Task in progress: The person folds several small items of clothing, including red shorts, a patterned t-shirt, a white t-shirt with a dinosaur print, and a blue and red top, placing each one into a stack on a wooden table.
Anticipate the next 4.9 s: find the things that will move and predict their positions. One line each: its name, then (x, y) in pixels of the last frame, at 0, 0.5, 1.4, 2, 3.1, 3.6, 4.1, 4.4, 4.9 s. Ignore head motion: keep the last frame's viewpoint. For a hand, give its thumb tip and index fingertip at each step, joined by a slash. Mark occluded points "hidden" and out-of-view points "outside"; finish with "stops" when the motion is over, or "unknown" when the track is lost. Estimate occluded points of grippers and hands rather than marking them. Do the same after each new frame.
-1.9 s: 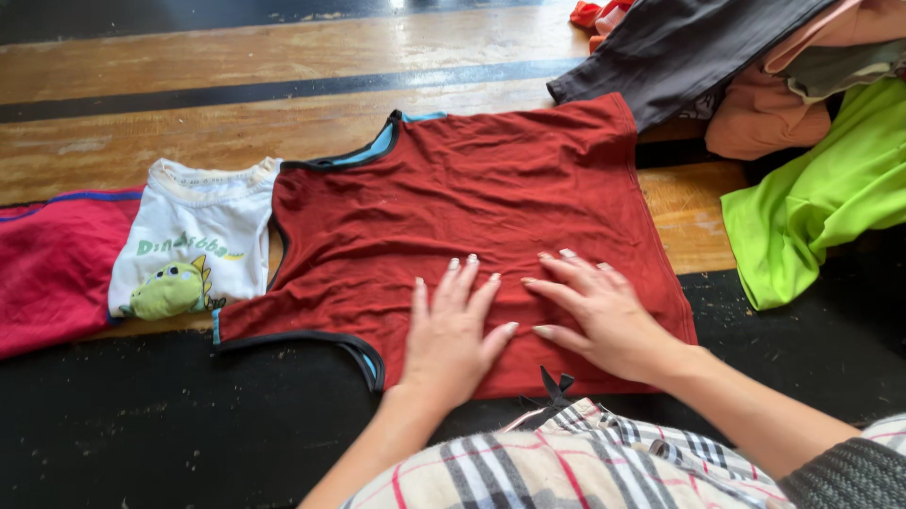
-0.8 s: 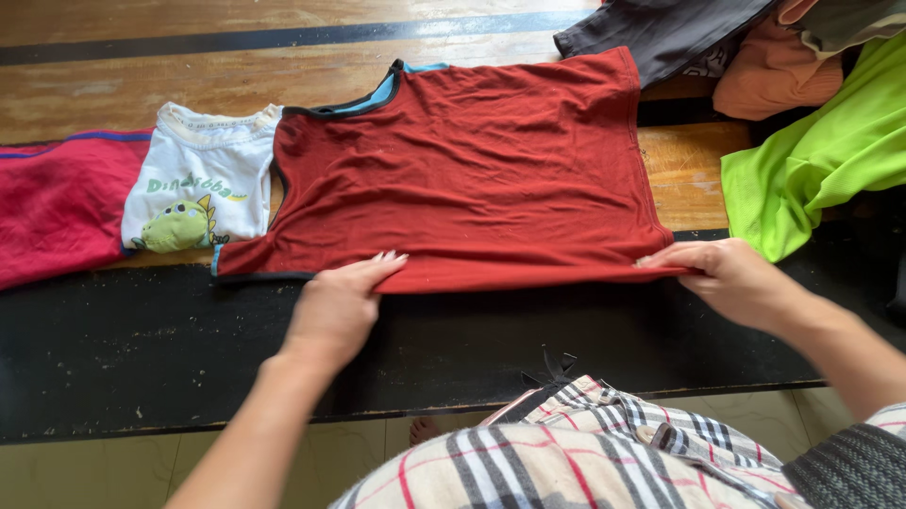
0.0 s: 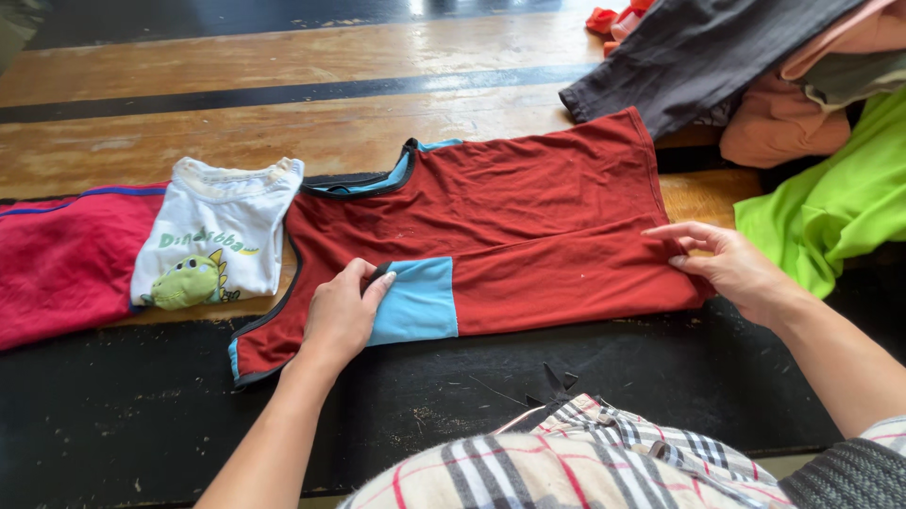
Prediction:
red and light blue tank top: (474, 238) (480, 226) (487, 232) (488, 235) (487, 243) (494, 238) (504, 239) (492, 241) (492, 241)
left hand: (391, 276)/(376, 281) (403, 254)/(386, 255) (246, 341)/(247, 325) (478, 295)/(495, 260) (384, 285)/(363, 260) (437, 296)/(418, 262) (446, 300)/(428, 265) (408, 267)/(397, 242) (464, 248)/(465, 237)
right hand: (672, 264)/(649, 231) (706, 275)/(686, 245) (716, 272)/(694, 241) (609, 290)/(588, 251) (660, 259)/(672, 228) (622, 278)/(630, 268) (827, 219)/(808, 230) (802, 216)/(800, 221) (611, 213)/(593, 218)

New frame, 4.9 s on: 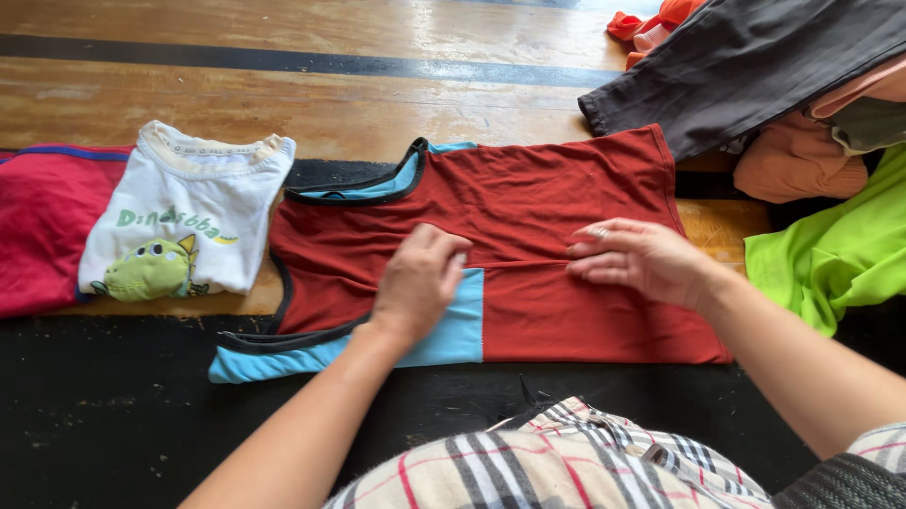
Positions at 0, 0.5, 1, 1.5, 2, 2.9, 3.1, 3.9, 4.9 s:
red and light blue tank top: (484, 252) (467, 249) (444, 269) (436, 280) (443, 274) (459, 268) (461, 268) (448, 275) (465, 271)
left hand: (456, 254)/(458, 242) (377, 154)/(353, 130) (329, 215)/(336, 202) (378, 210)/(371, 187) (277, 207)/(257, 184) (223, 213)/(223, 190) (199, 203)/(210, 187) (352, 242)/(291, 202) (527, 251)/(506, 236)
right hand: (607, 230)/(587, 234) (661, 124)/(648, 121) (684, 203)/(660, 206) (588, 264)/(596, 231) (592, 283)/(613, 226) (630, 275)/(646, 224) (633, 260)/(644, 223) (561, 230)/(570, 229) (674, 261)/(670, 264)

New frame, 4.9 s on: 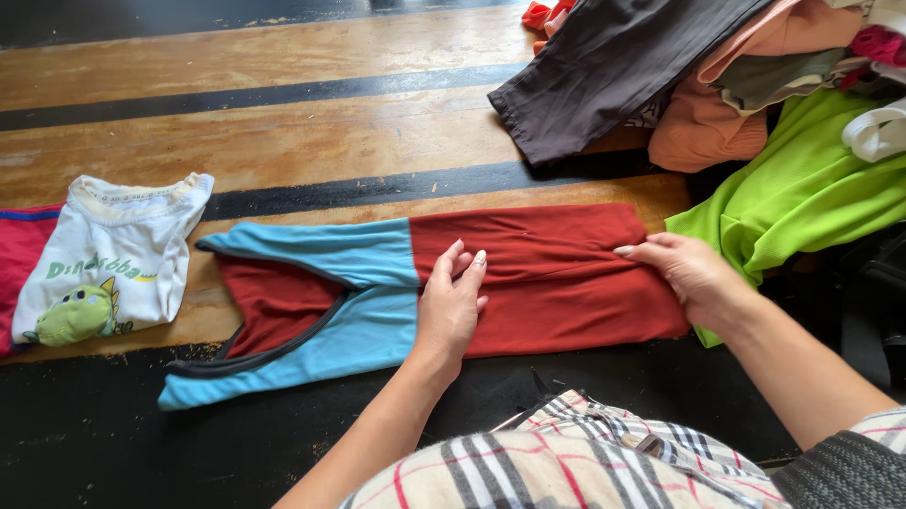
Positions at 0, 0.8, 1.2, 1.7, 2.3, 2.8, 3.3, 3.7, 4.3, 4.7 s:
red and light blue tank top: (425, 283) (406, 287) (364, 291) (390, 292) (420, 288) (397, 336) (465, 259) (438, 74) (450, 301) (457, 300)
left hand: (480, 256)/(462, 243) (375, 234)/(391, 219) (276, 245)/(296, 231) (304, 282)/(281, 251) (410, 287)/(400, 276) (461, 280)/(502, 277) (414, 160)/(417, 128) (367, 136)/(358, 126) (376, 291)/(381, 273) (391, 263)/(374, 243)
right hand: (629, 248)/(627, 252) (527, 256)/(514, 240) (535, 265)/(525, 248) (464, 293)/(467, 242) (498, 267)/(516, 234) (494, 331)/(501, 320) (567, 178)/(558, 167) (552, 133)/(544, 125) (548, 254)/(534, 238) (518, 231)/(506, 220)

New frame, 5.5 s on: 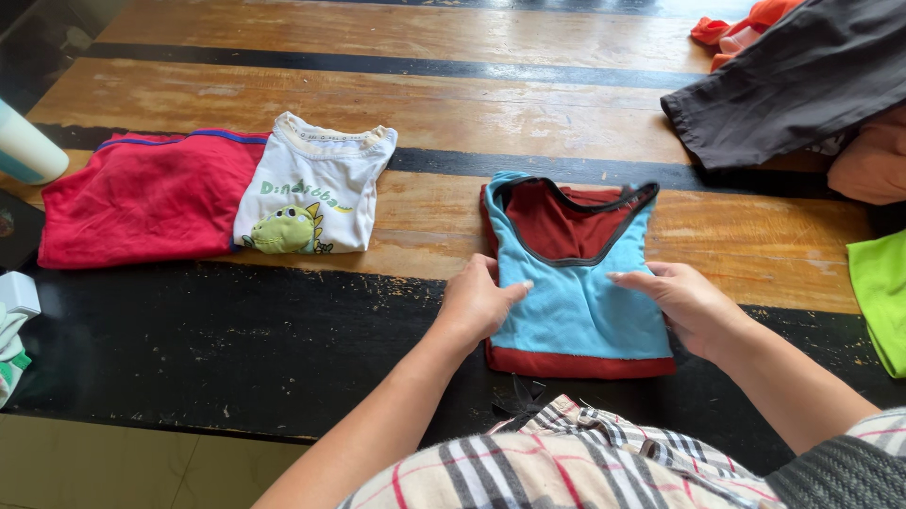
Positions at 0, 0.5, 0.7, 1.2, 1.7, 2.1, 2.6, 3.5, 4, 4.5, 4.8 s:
red and light blue tank top: (573, 283) (414, 210) (328, 126) (293, 156) (285, 177) stops
peach drawstring shorts: (872, 163) (872, 163) (872, 163) (872, 163) (872, 163) (872, 163) (872, 163) (872, 163) (872, 163) (850, 137) (858, 140)
lime green shirt: (882, 294) (882, 294) (882, 294) (882, 294) (882, 294) (882, 294) (882, 294) outside outside outside outside
left hand: (525, 285)/(491, 269) (341, 189)/(352, 167) (254, 121)/(264, 86) (242, 201)/(229, 171) (227, 226)/(211, 199) (226, 231)/(196, 205) (388, 260)/(389, 230) (674, 251)/(673, 235) (833, 217)/(794, 221) (751, 230)/(725, 232) (723, 229)/(699, 232)
right hand: (617, 277)/(616, 275) (467, 212)/(466, 156) (380, 142)/(387, 85) (356, 200)/(372, 161) (359, 222)/(366, 176) (378, 238)/(391, 206) (512, 252)/(515, 229) outside outside (888, 145)/outside (878, 163)/(890, 164)

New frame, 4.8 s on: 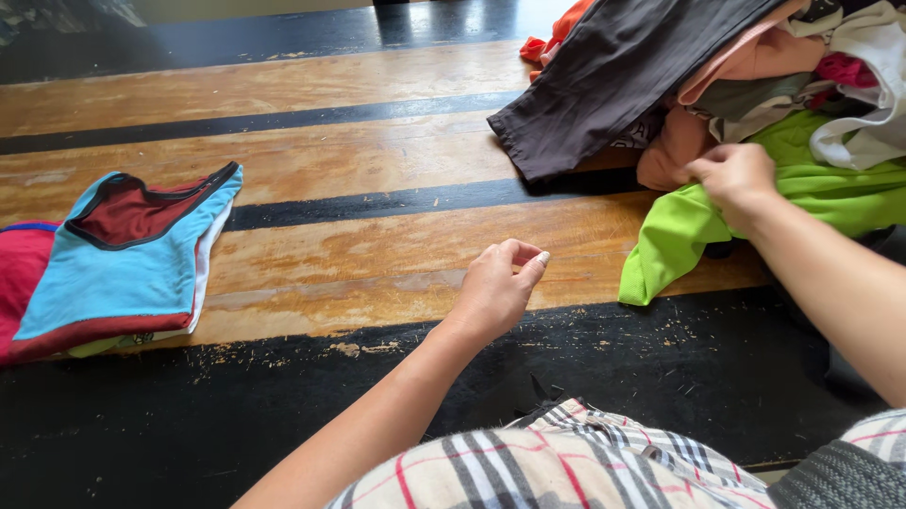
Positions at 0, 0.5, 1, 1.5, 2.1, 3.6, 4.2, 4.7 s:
peach drawstring shorts: (675, 148) (569, 243) (417, 265) (438, 293) (343, 143) (416, 292) (412, 300) (355, 141)
left hand: (543, 257)/(533, 260) (525, 261)/(508, 254) (344, 275)/(327, 250) (382, 303)/(392, 270) (241, 174)/(208, 160) (369, 289)/(362, 287) (365, 243)/(360, 241) (246, 148)/(193, 130)
right hand: (682, 170)/(693, 169) (507, 327)/(506, 325) (485, 308)/(483, 254) (480, 271)/(476, 264) (520, 87)/(514, 72) (510, 299)/(511, 293) (513, 278)/(510, 277) (492, 161)/(480, 135)

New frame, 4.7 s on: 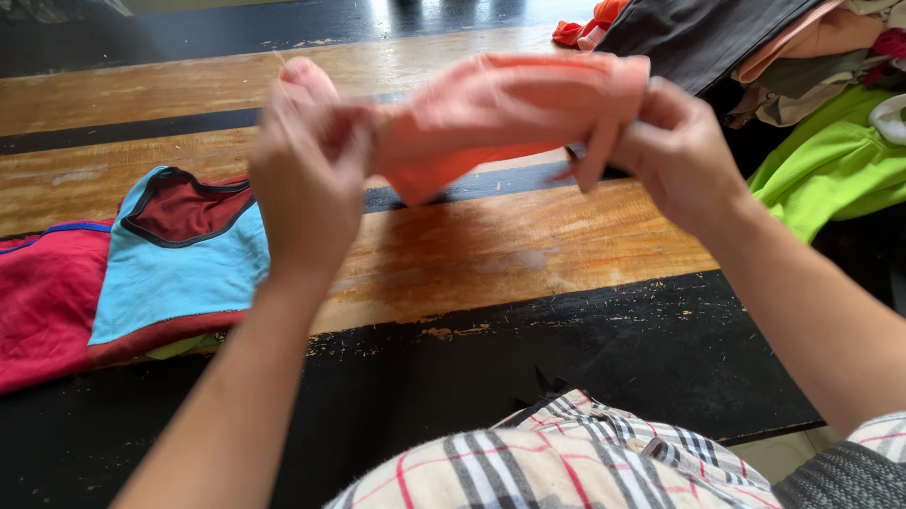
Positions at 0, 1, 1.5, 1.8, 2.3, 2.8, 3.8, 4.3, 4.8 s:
peach drawstring shorts: (481, 120) (490, 259) (492, 278) (471, 305) (480, 265) (475, 231) (491, 279) (466, 285) (442, 296)
left hand: (376, 128)/(324, 109) (371, 322)/(337, 295) (439, 352)/(439, 334) (370, 319)/(346, 328) (360, 239)/(369, 232) (382, 263)/(383, 257) (418, 275)/(385, 232) (436, 295)/(395, 242) (368, 297)/(374, 296)
right hand: (614, 141)/(599, 114) (617, 279)/(612, 278) (593, 259)/(602, 263) (567, 248)/(573, 261) (558, 202)/(533, 205) (572, 252)/(559, 255) (554, 274)/(572, 221) (527, 283)/(550, 232) (508, 272)/(497, 280)

